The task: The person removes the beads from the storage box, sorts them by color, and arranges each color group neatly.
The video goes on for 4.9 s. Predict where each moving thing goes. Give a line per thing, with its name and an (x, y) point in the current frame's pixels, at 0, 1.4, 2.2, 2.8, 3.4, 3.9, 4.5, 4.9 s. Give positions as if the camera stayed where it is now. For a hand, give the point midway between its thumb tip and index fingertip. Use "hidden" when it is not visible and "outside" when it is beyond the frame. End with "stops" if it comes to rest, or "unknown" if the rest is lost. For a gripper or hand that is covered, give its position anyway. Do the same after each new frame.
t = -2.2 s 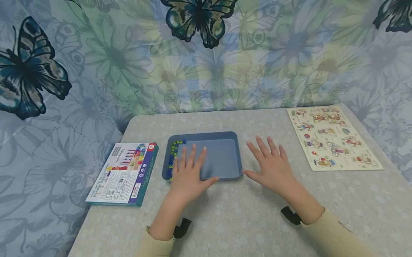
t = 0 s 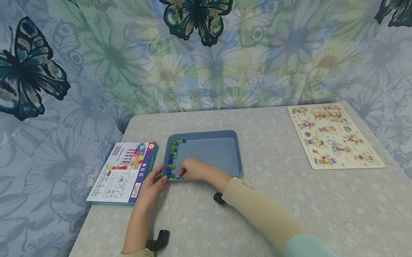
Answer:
green glass bead: (181, 176) (225, 135) (244, 141) (244, 140) hidden hidden (245, 141) (245, 141)
right hand: (176, 177) (220, 136) (240, 141) (239, 141) (236, 136) (210, 135) (180, 171) (172, 174)

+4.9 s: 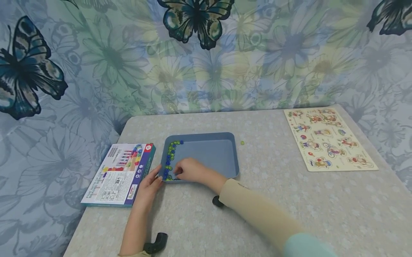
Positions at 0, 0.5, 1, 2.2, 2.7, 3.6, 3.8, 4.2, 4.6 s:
blue glass bead: (176, 178) (176, 178) (174, 177) (207, 149) (240, 141) (243, 156) stops
right hand: (169, 176) (169, 177) (169, 178) (203, 151) (234, 144) (238, 158) stops

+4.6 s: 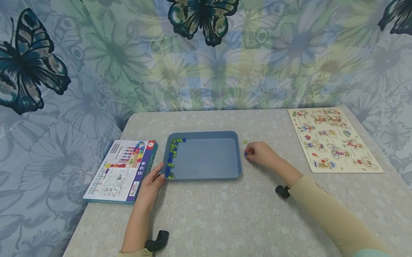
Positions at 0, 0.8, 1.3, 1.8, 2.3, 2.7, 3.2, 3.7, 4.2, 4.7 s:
green glass bead: hidden hidden hidden hidden hidden (173, 174) (179, 170) (198, 156) (240, 142) (253, 141)
right hand: (241, 156) (232, 147) (191, 164) (171, 174) (167, 175) (168, 173) (174, 170) (194, 159) (234, 144) (248, 142)

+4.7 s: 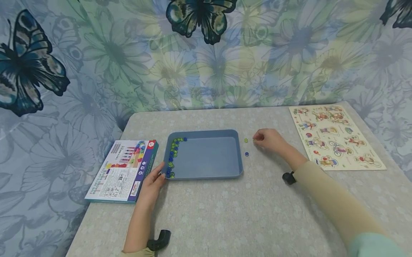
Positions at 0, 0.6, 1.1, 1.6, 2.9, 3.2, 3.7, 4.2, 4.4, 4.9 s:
right hand: (249, 141) (248, 141) (247, 141) (232, 133) (174, 176) (171, 175) (167, 175) stops

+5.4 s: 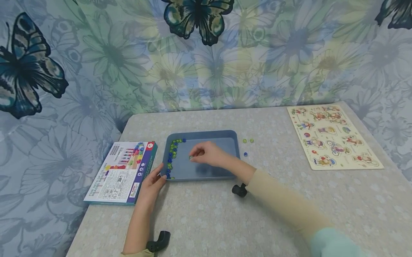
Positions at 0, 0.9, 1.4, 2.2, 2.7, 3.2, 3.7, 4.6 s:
dark green glass bead: (191, 158) (254, 151) (262, 141) (258, 140) stops
right hand: (185, 159) (248, 152) (257, 143) (253, 141) (253, 141) (243, 136) (193, 168) (167, 175)

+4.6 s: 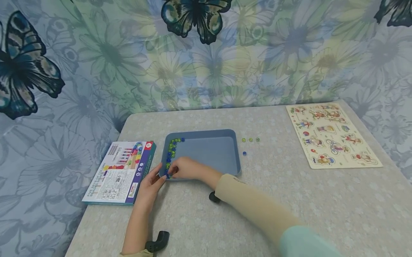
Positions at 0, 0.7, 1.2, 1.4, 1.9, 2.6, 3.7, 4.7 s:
green glass bead: (171, 176) (173, 174) (183, 169) (193, 162) (226, 145) (266, 138) stops
right hand: (166, 175) (169, 175) (177, 170) (187, 164) (221, 146) (260, 138) (259, 140) (203, 155)

